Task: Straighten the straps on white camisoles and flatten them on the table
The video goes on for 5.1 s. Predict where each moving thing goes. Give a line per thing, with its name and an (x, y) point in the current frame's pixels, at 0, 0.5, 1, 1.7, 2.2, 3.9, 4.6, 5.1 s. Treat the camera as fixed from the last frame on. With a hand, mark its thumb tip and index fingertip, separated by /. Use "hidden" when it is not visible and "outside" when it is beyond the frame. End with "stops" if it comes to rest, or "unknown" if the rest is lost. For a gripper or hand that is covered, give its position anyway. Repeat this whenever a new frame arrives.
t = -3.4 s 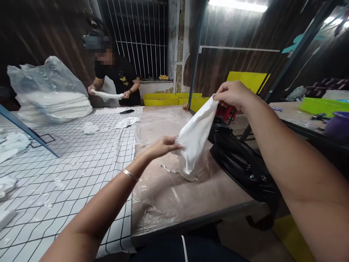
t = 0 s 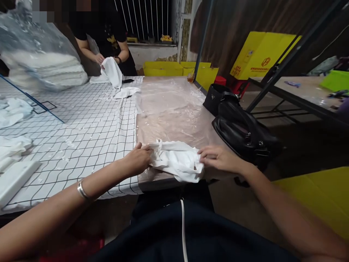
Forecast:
white camisole: (177, 160) (178, 162) (177, 162) (177, 162) (177, 168) (141, 87) (170, 141) (174, 156)
left hand: (148, 163)/(146, 169) (162, 151)/(154, 156) (171, 133)/(168, 138) (166, 150)/(161, 147) (159, 139)/(161, 140) unknown
right hand: (199, 161)/(200, 163) (189, 153)/(196, 152) (193, 144)/(196, 146) (186, 136)/(189, 137) (165, 153)/(166, 151) (157, 114)/(159, 121) (196, 147)/(196, 146) (191, 145)/(193, 147)

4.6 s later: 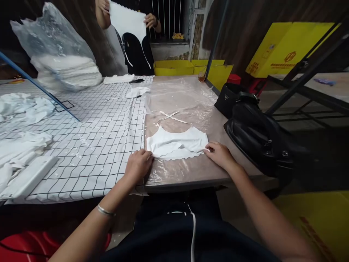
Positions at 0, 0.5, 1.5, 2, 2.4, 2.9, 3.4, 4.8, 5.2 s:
white camisole: (177, 144) (181, 160) (189, 161) (187, 159) (186, 158) (177, 158) (181, 162) (179, 167) (178, 167)
left hand: (150, 158)/(150, 156) (154, 152)/(152, 157) (163, 138)/(164, 138) (162, 120)/(164, 118) (154, 89)/(156, 84) (166, 118)/(177, 105) (168, 146)/(164, 144) (166, 155)/(165, 158) (166, 155)/(165, 157)
right hand: (205, 151)/(206, 151) (200, 149)/(202, 152) (164, 164)/(161, 157) (164, 164)/(161, 157) (164, 165)/(160, 158) (173, 118)/(171, 122) (173, 130)/(177, 131) (168, 153)/(171, 154) (167, 151)/(171, 152)

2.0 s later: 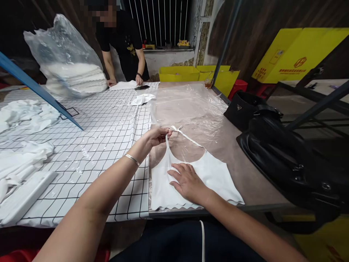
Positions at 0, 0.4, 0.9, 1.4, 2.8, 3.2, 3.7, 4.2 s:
white camisole: (197, 178) (197, 178) (189, 184) (191, 183) (189, 188) stops
left hand: (169, 132)/(171, 129) (161, 99)/(163, 94) (175, 133)/(188, 120) (175, 162)/(171, 160) (173, 172)/(172, 176) (174, 172)/(172, 175) (173, 174)/(172, 176) (175, 174)/(173, 177)
right hand: (171, 182)/(167, 173) (171, 183)/(167, 174) (185, 136)/(181, 139) (182, 146)/(186, 146) (175, 171)/(179, 172) stops

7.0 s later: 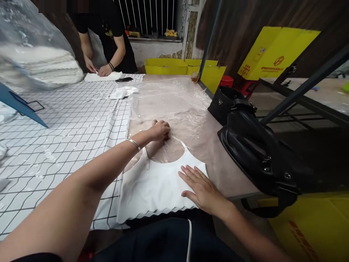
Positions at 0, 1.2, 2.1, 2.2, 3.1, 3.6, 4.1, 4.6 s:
white camisole: (162, 186) (170, 187) (172, 185) (172, 185) (165, 186) (161, 183) stops
left hand: (167, 134)/(167, 134) (194, 141)/(191, 145) (181, 169)/(177, 167) (181, 171)/(178, 169) (180, 169)/(180, 174) (187, 187)/(188, 173) (192, 222)/(198, 194) (192, 222)/(198, 194)
right hand: (182, 191)/(177, 174) (207, 173)/(201, 182) (194, 144)/(198, 144) (190, 146)/(194, 146) (180, 166)/(181, 165) (184, 155)/(184, 152) (180, 127)/(177, 129) (179, 127)/(181, 131)

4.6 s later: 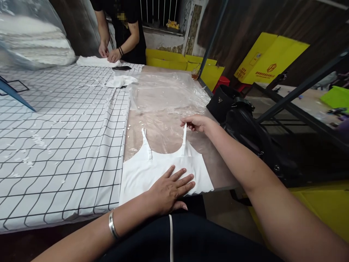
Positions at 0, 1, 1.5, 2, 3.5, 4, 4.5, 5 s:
white camisole: (164, 173) (166, 174) (175, 174) (174, 110) (163, 93) stops
white camisole: (121, 82) (121, 82) (121, 82) (121, 82) (92, 73) (139, 130) (152, 148) (152, 150)
left hand: (189, 210)/(195, 185) (185, 206)/(189, 183) (132, 179)/(131, 186) (135, 84)/(128, 76) (96, 34)/(91, 25) (126, 77)/(131, 77) (156, 147)/(148, 142) (144, 148)/(143, 147)
right hand: (179, 122)/(182, 126) (187, 127)/(192, 130) (204, 176)/(212, 181) (207, 86)/(211, 85) (144, 87)/(150, 86) (153, 101)/(151, 110) (170, 150)/(177, 142) (183, 151)/(184, 152)

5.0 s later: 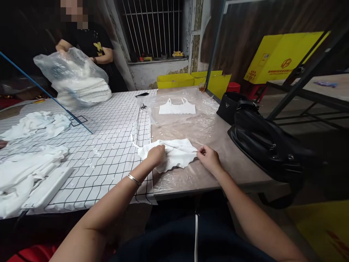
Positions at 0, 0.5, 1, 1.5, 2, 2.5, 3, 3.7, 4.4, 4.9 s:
white camisole: (172, 154) (177, 140) (192, 115) (190, 154) (186, 167) (191, 167) (194, 168) (181, 172) stops
left hand: (165, 154)/(164, 153) (149, 126)/(151, 128) (155, 125)/(157, 125) (161, 165)/(162, 167) (152, 182)/(150, 183) (170, 141)/(167, 140) unknown
right hand: (198, 152)/(200, 153) (206, 128)/(211, 126) (231, 122)/(227, 123) (226, 162)/(221, 159) (224, 177)/(224, 170) (178, 188)/(169, 172) (187, 194)/(176, 176) (186, 134)/(182, 143) (173, 146)/(174, 148) (169, 143)/(168, 143)

